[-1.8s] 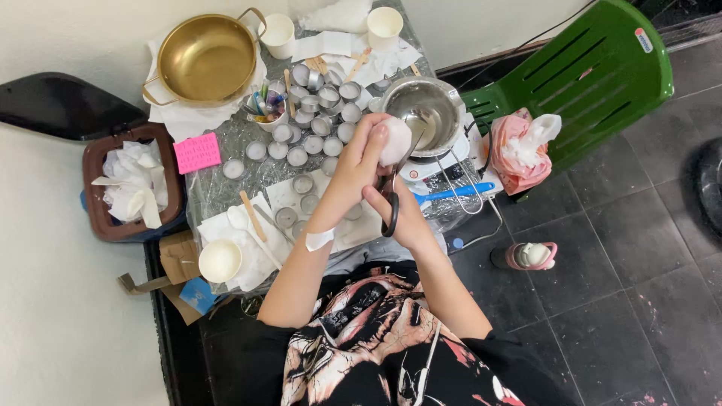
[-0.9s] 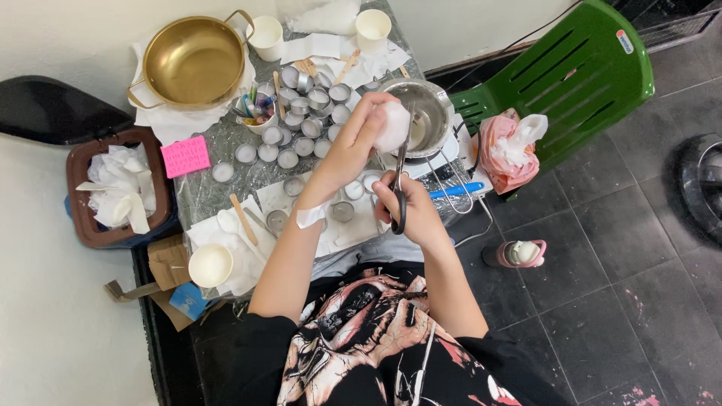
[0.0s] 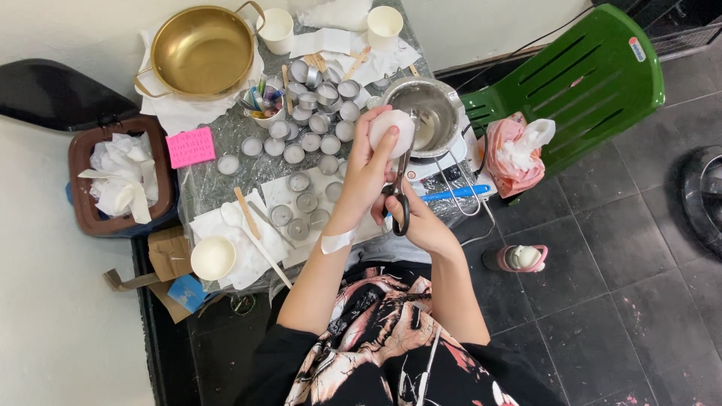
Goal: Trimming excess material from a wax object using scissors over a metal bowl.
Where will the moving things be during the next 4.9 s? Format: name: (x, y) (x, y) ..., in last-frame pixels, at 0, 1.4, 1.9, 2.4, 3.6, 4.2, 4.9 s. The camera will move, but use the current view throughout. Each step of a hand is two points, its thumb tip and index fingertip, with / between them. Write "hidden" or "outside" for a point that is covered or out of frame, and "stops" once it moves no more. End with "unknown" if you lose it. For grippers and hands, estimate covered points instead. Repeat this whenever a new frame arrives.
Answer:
pale pink wax lump: (391, 133) (396, 114) (395, 117) (385, 119) (397, 166) (380, 152) (397, 127)
black-handled scissors: (400, 180) (410, 183) (404, 182) (410, 185) (472, 142) (432, 173) (409, 168)
left hand: (392, 134)/(388, 113) (407, 122)/(395, 93) (399, 115)/(396, 102) (374, 112)/(391, 132) (386, 161)/(405, 178) (382, 160)/(381, 132) (411, 137)/(398, 109)
right hand: (390, 196)/(382, 173) (389, 197)/(396, 211) (381, 199)/(390, 206) (388, 213)/(396, 200) (431, 164)/(450, 151) (408, 184)/(417, 160) (394, 164)/(389, 175)

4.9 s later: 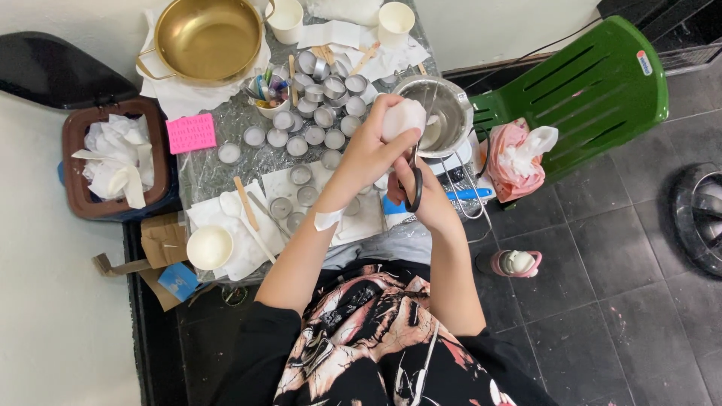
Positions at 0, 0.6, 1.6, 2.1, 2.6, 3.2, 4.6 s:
pale pink wax lump: (404, 122) (399, 117) (412, 109) (425, 115) (364, 106) (391, 123) (407, 111)
black-handled scissors: (413, 165) (412, 158) (413, 157) (427, 156) (383, 173) (396, 166) (412, 167)
left hand: (418, 132)/(405, 104) (407, 118)/(401, 102) (422, 120)/(406, 87) (437, 129)/(424, 92) (362, 108)/(351, 86) (401, 136)/(388, 100) (421, 121)/(407, 87)
right hand: (399, 159)/(392, 170) (424, 156)/(388, 172) (428, 142)/(381, 164) (452, 132)/(386, 151) (371, 181)/(361, 184) (380, 180)/(368, 167) (408, 181)/(386, 167)

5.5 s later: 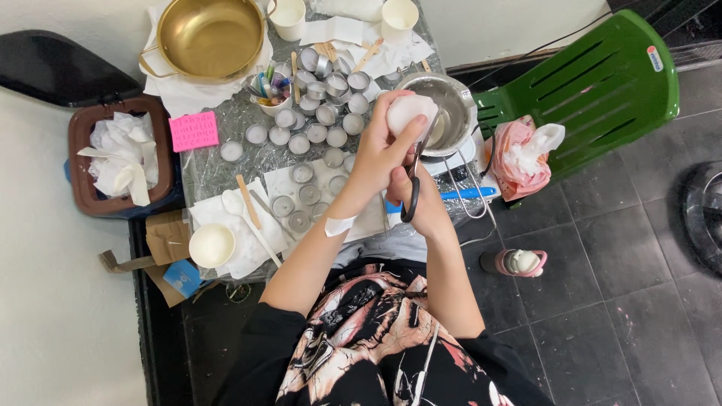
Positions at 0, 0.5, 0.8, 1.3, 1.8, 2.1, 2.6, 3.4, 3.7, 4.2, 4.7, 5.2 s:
pale pink wax lump: (412, 116) (406, 115) (405, 116) (403, 120) (397, 120) (404, 115) (407, 119) (407, 117) (408, 116) (406, 123) (411, 141) (368, 119)
black-handled scissors: (414, 167) (413, 164) (412, 169) (416, 170) (415, 173) (412, 166) (415, 160) (413, 158) (417, 156) (427, 152) (428, 156) (399, 168)
left hand: (422, 121)/(412, 98) (414, 114)/(407, 95) (411, 112)/(409, 100) (411, 118)/(408, 107) (402, 118)/(403, 110) (411, 110)/(407, 108) (416, 118)/(410, 110) (417, 112)/(408, 107) (414, 112)/(407, 106) (402, 114)/(413, 114) (415, 145)/(432, 111) (371, 125)/(381, 101)
right hand: (398, 170)/(389, 165) (393, 169)/(390, 177) (390, 174)/(393, 184) (396, 181)/(397, 190) (395, 188)/(402, 199) (389, 175)/(394, 184) (398, 156)/(390, 162) (394, 160)/(387, 164) (404, 157)/(402, 177) (445, 146)/(418, 174) (443, 147)/(401, 170) (404, 172)/(385, 188)

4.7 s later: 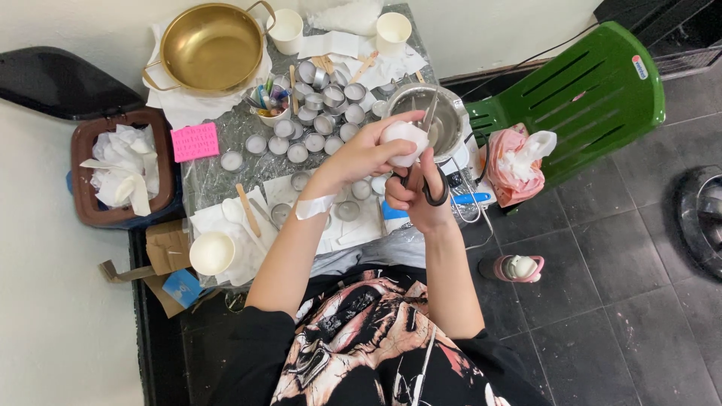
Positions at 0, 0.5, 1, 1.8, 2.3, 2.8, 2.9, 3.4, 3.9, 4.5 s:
pale pink wax lump: (405, 143) (362, 123) (376, 134) (388, 134) (383, 132) (385, 125) (385, 124) (391, 117) (404, 117) (408, 118)
black-handled scissors: (422, 158) (394, 170) (387, 177) (402, 172) (397, 175) (402, 172) (404, 172) (413, 168) (415, 169) (410, 172)
left hand: (409, 147)/(424, 115) (365, 128)/(375, 105) (385, 146)/(382, 119) (378, 137)/(403, 121) (381, 113)/(388, 138) (382, 99)/(393, 144) (382, 99)/(394, 141) (379, 90)/(393, 132) (403, 100)/(394, 115) (399, 104)/(392, 117)
right hand: (436, 148)/(396, 172) (398, 173)/(381, 190) (362, 196)/(365, 178) (378, 194)/(383, 177) (362, 193)/(386, 177) (373, 188)/(395, 161) (377, 190)/(400, 178) (388, 181)/(408, 181) (387, 183)/(407, 176) (391, 176)/(398, 192)

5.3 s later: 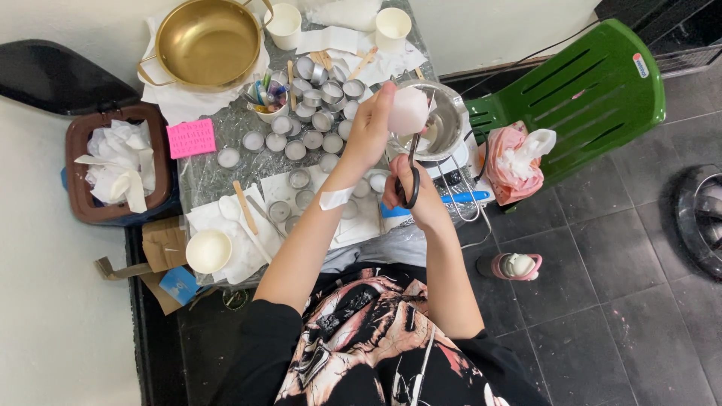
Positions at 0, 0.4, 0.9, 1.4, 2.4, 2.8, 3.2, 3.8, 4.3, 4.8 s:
pale pink wax lump: (408, 111) (430, 131) (383, 114) (397, 132) (411, 115) (413, 114) (406, 115) (404, 126) (408, 124) (411, 110)
black-handled scissors: (412, 157) (408, 162) (404, 161) (402, 171) (419, 164) (427, 164) (424, 160) (417, 169) (417, 169) (417, 162)
left hand: (387, 88)/(412, 105) (421, 105)/(432, 110) (359, 85)/(388, 103) (395, 106)/(398, 122) (417, 91)/(415, 117) (404, 86)/(417, 102) (393, 86)/(411, 110) (394, 93)/(411, 123) (412, 93)/(419, 116) (415, 83)/(413, 97)
right hand: (405, 154)/(395, 175) (406, 153)/(391, 175) (396, 167)/(385, 178) (378, 194)/(384, 176) (401, 175)/(403, 188) (421, 169)/(419, 193) (436, 165)/(412, 186) (408, 181)/(398, 180) (394, 184)/(402, 187) (390, 174)/(399, 183)

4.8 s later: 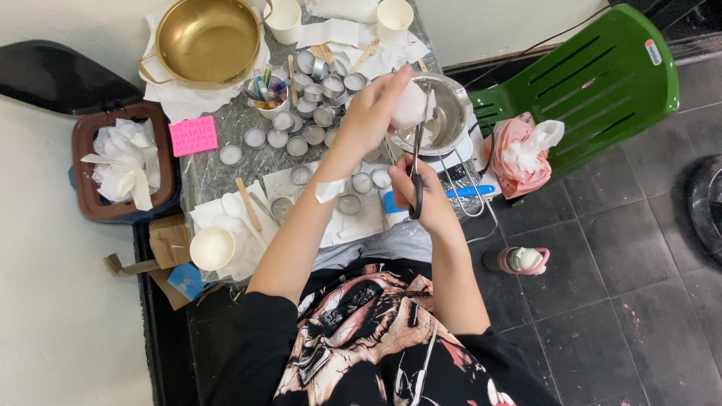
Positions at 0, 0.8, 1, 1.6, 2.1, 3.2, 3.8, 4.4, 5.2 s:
left hand: (412, 77)/(412, 92) (408, 93)/(407, 84) (407, 96)/(407, 86) (413, 105)/(412, 96) (405, 99)/(405, 92) (418, 112)/(416, 94) (396, 91)/(408, 92) (389, 88)/(408, 89) (387, 84)/(408, 93)
right hand: (389, 171)/(399, 179) (387, 184)/(388, 165) (391, 186)/(387, 170) (417, 167)/(388, 157) (395, 162)/(383, 166) (405, 175)/(394, 181) (400, 174)/(392, 177) (398, 170)/(389, 175) (403, 170)/(395, 175)

